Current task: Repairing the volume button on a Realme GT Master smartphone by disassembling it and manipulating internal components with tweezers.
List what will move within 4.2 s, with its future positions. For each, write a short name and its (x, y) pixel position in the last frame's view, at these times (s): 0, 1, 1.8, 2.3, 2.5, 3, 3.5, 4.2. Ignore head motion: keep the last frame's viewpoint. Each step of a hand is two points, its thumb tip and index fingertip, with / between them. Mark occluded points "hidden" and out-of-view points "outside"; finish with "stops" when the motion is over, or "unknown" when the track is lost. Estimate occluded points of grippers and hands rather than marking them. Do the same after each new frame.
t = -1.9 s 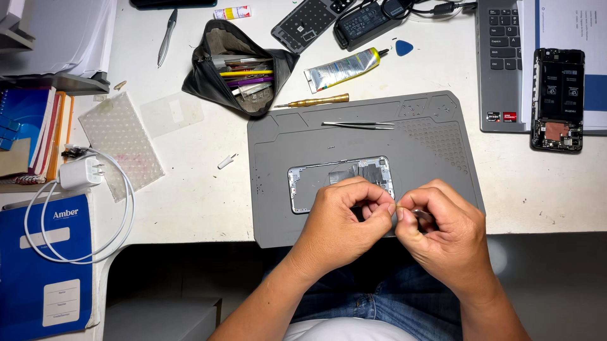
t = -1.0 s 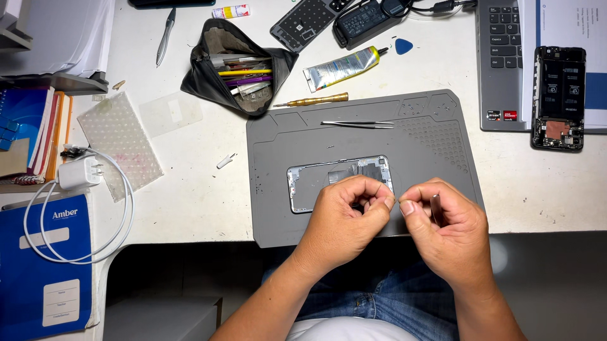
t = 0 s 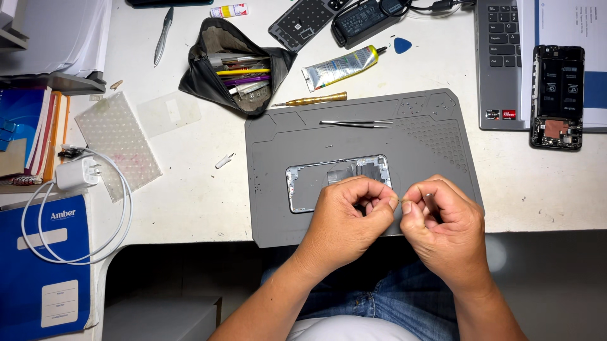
silver metal tweezers: (432, 207) (467, 197) (485, 187) (463, 191) (463, 197) (463, 203) (464, 216) (449, 225)
left hand: (389, 205)/(392, 211) (390, 195)/(394, 201) (395, 194)/(398, 201) (396, 194)/(398, 201) (396, 190)/(397, 198) (400, 194)/(404, 200) (400, 193)/(397, 184) (398, 198)/(388, 168)
right hand: (410, 206)/(407, 209) (438, 202)/(443, 211) (478, 180)/(456, 187) (440, 201)/(457, 184) (435, 204)/(454, 191) (433, 204)/(453, 196) (432, 211)/(450, 206) (422, 223)/(438, 216)

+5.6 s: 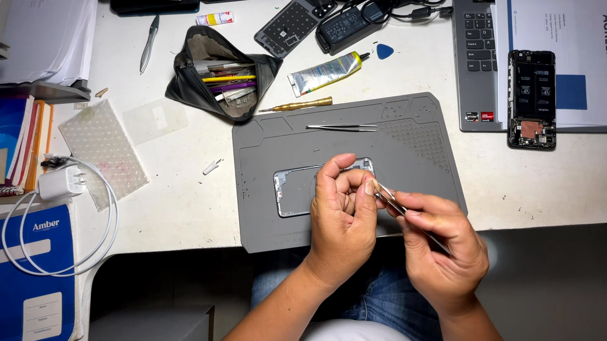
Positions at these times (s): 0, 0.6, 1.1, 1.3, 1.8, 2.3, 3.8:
silver metal tweezers: (415, 221) (423, 228) (425, 230) (422, 230) (421, 231) (424, 231) (433, 209)
right hand: (405, 220)/(412, 219) (404, 226)/(416, 222) (405, 222)/(419, 226) (401, 222)/(415, 227) (400, 221)/(413, 231) (404, 219)/(414, 230) (418, 209)/(433, 211)

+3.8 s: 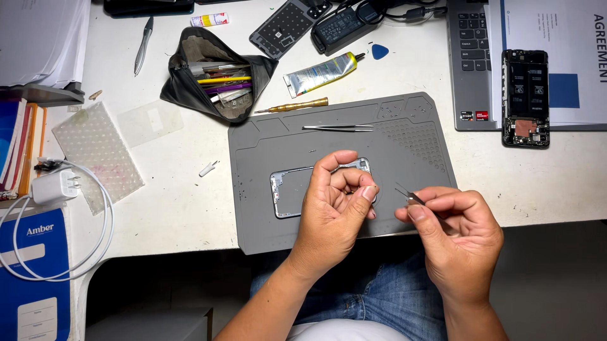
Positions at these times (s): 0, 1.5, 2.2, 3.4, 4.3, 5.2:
silver metal tweezers: (429, 208) (413, 215) (411, 215) (411, 215) (433, 207) (445, 209)
left hand: (374, 191)/(356, 157) (376, 193)/(360, 164) (376, 194)/(362, 166) (372, 193)/(364, 168) (375, 196)/(360, 173) (382, 201)/(365, 183)
right hand: (414, 208)/(429, 210) (392, 206)/(388, 195) (391, 207)/(388, 195) (392, 208)/(389, 197) (446, 210)/(427, 181) (416, 205)/(428, 201)

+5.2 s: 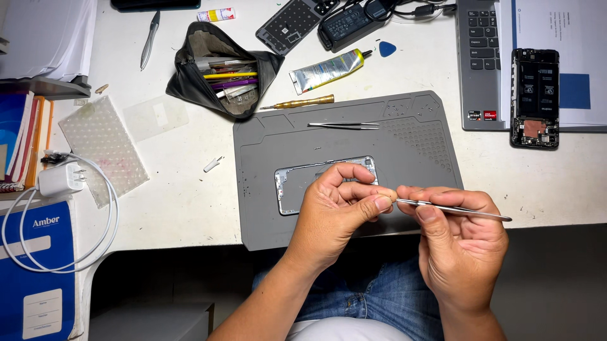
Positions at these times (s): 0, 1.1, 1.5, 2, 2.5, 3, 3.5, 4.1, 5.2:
silver metal tweezers: (452, 209) (467, 208) (443, 202) (425, 192) (425, 186) (429, 182) (429, 181) (469, 174) (424, 186)
silver phone midframe: (326, 186) (326, 186) (326, 186) (326, 186) (326, 186) (326, 186) (326, 186) (326, 186) (317, 171)
left hand: (388, 200)/(371, 181) (387, 202)/(382, 188) (391, 204)/(389, 187) (378, 190)/(375, 174) (342, 173)/(345, 162) (305, 183)/(307, 169) (318, 185)/(320, 172) (315, 187)/(326, 176) (324, 193)/(319, 156)
right hand: (423, 205)/(435, 201) (453, 207)/(443, 200) (411, 198)/(408, 192) (396, 183)/(392, 183) (411, 176)/(415, 198) (415, 181)/(416, 191) (412, 182)/(409, 182) (446, 179)/(453, 164) (409, 192)/(418, 184)

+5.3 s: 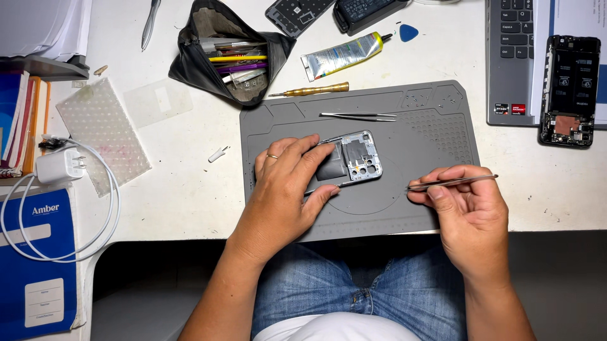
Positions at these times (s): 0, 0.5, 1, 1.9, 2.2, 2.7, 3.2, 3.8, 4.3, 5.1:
silver metal tweezers: (452, 182) (456, 180) (454, 181) (446, 186) (443, 192) (440, 195) (441, 195) (436, 206) (435, 206) (410, 209)
silver phone midframe: (328, 165) (306, 161) (279, 163) (343, 169) stops
left hand: (335, 187)/(331, 148) (316, 183)/(304, 140) (289, 186)/(269, 143) (358, 200)/(344, 155) (368, 225)/(374, 217) (361, 228)/(352, 235) (348, 223)/(351, 225) (269, 197)/(270, 197) (267, 196)/(269, 198) (325, 211)/(338, 208)
right hand: (435, 188)/(444, 180) (438, 184)/(448, 176) (435, 184)/(445, 177) (428, 190)/(438, 184) (425, 195)/(436, 189) (420, 196)/(432, 191) (421, 195)/(434, 190) (421, 206)/(429, 202) (419, 204)/(426, 201) (391, 212)/(406, 207)

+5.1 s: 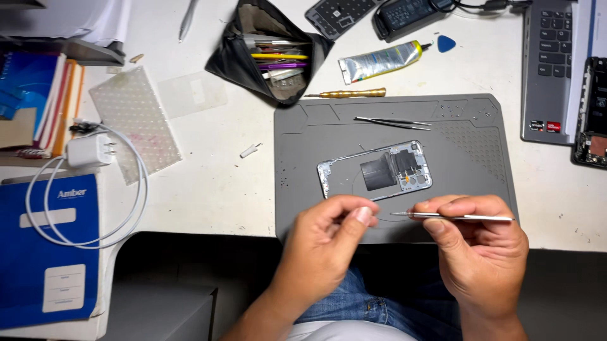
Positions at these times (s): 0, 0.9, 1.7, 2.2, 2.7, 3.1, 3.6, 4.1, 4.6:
silver metal tweezers: (452, 217) (530, 198) (515, 158) (438, 93) (430, 100) (429, 100) (457, 145) (489, 203) (501, 233)
left hand: (367, 214)/(378, 212) (338, 209)/(325, 218) (251, 169)/(251, 182) (244, 169)/(234, 150) (249, 169)/(240, 154) (249, 169)/(241, 154) (355, 197)/(358, 192) (415, 208)/(423, 209) (425, 219)/(430, 226)
right hand: (431, 219)/(449, 215) (508, 196)/(519, 190) (506, 161)/(501, 156) (419, 102)/(426, 92) (413, 109)/(417, 101) (411, 108)/(417, 103) (422, 153)/(433, 148) (453, 207)/(472, 199) (462, 232)/(478, 227)

